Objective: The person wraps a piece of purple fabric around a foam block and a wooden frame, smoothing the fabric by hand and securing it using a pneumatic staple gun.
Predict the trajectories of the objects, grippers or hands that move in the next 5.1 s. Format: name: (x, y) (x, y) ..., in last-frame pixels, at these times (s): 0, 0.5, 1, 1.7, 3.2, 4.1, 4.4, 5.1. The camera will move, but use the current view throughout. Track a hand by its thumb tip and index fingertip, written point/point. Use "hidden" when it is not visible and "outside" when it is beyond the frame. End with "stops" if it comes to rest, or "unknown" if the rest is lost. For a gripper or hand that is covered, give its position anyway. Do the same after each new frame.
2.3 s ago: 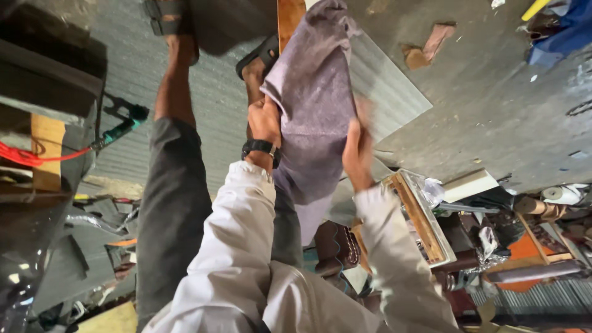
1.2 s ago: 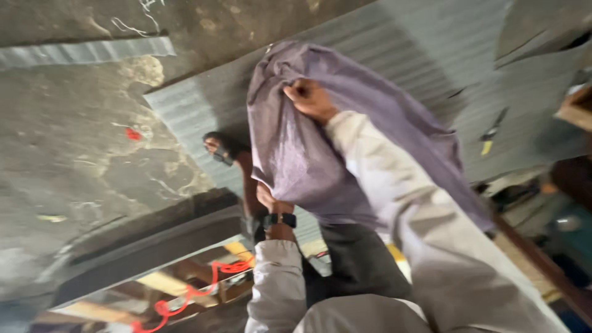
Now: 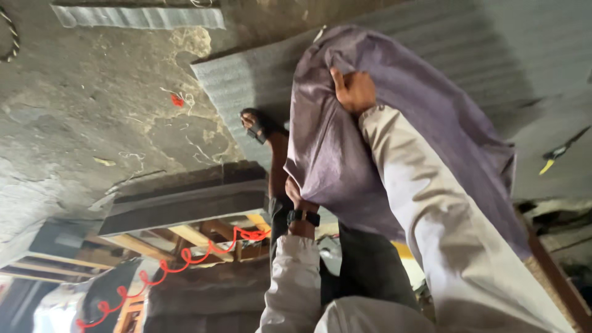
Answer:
purple fabric: (384, 134) (356, 139) (293, 155) (305, 144) (279, 145) (272, 126) (269, 126) (268, 123)
teal pneumatic staple gun: (261, 205) (261, 205) (261, 205) (261, 205) (264, 207) (258, 190) (259, 188) (249, 185)
left hand: (297, 165)/(306, 159) (301, 150)/(310, 151) (268, 155)/(288, 157) (282, 125)/(300, 128) (279, 178)/(277, 177) (283, 202)/(290, 202) (284, 198)/(292, 193) (271, 193)/(281, 191)
right hand: (336, 69)/(343, 79) (316, 148)/(309, 139) (294, 177)/(286, 172) (302, 175)/(294, 167) (299, 162)/(277, 154) (302, 160)/(275, 152) (299, 162)/(271, 151) (298, 158)/(272, 144)

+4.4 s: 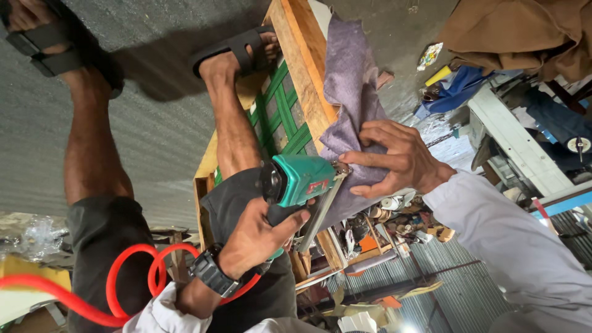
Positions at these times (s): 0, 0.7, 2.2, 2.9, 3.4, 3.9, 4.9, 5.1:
purple fabric: (353, 125) (354, 120) (338, 179) (300, 190) (319, 218) (311, 222) (284, 198) (289, 200)
teal pneumatic staple gun: (298, 188) (297, 177) (195, 69) stops
left hand: (308, 214)/(312, 211) (306, 204)/(310, 204) (303, 231)/(285, 232) (254, 234)/(251, 219) (276, 257)/(264, 229) (281, 233)/(255, 198) (211, 265)/(204, 239) (207, 257)/(202, 233)
right hand: (354, 187)/(345, 157) (358, 184)/(349, 149) (348, 237)/(359, 223) (265, 271)/(285, 262) (276, 250)/(301, 249) (277, 276)/(278, 264) (273, 216)/(267, 214) (281, 217)/(270, 216)

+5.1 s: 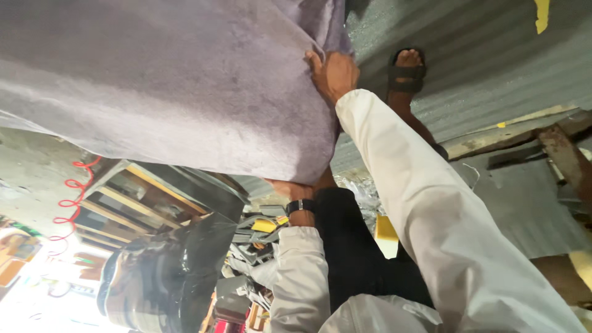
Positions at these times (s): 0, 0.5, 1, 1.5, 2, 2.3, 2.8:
purple fabric: (171, 83) (177, 104) (246, 140) (278, 156) (233, 144) (187, 126) (219, 126)
left hand: (262, 171)/(272, 154) (262, 170)/(273, 157) (277, 177)/(284, 162) (330, 211)/(320, 194) (317, 237)/(303, 209) (322, 230)/(310, 216) (342, 220)/(333, 213)
right hand: (312, 54)/(327, 64) (293, 57)/(311, 54) (276, 194)/(254, 177) (303, 188)/(280, 169) (302, 192)/(286, 172) (293, 205)/(278, 185) (400, 142)/(382, 122)

